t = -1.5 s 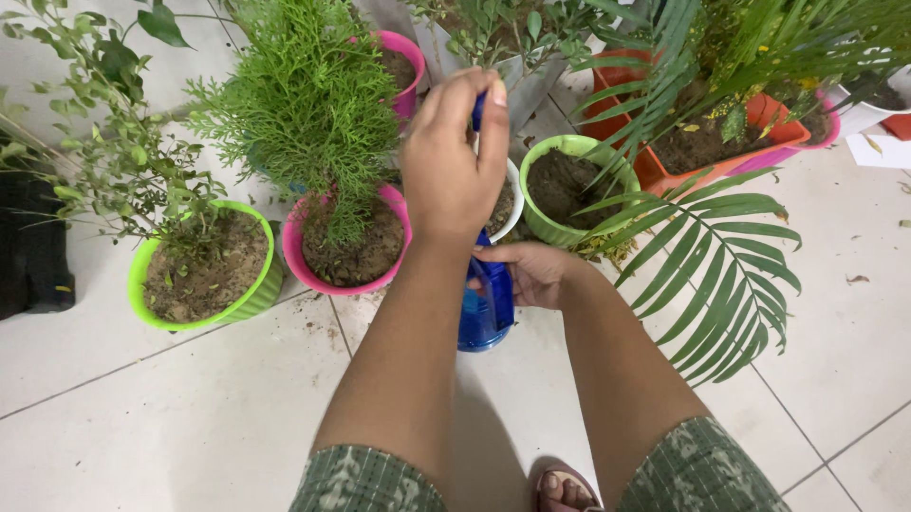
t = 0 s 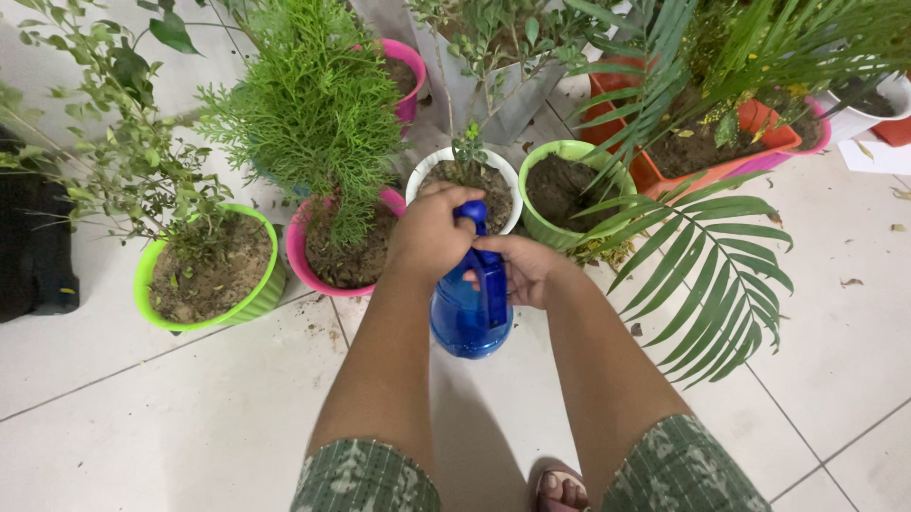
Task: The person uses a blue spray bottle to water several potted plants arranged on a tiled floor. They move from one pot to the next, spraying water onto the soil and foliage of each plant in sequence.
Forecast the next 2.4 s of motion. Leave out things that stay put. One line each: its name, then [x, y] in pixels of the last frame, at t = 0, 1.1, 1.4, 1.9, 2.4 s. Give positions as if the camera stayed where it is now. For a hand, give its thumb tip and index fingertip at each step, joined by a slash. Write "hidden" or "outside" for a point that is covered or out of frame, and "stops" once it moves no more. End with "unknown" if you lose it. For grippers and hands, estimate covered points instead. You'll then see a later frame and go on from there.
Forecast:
blue pump spray bottle: [471, 296] [430, 306] [430, 298] [434, 304] [447, 305]
left hand: [463, 222]/[474, 190] [445, 216]/[447, 240] [433, 203]/[440, 228] [439, 214]/[443, 237] [454, 213]/[453, 246]
right hand: [475, 241]/[469, 259] [418, 203]/[422, 226] [415, 195]/[419, 226] [426, 200]/[421, 224] [440, 196]/[431, 227]

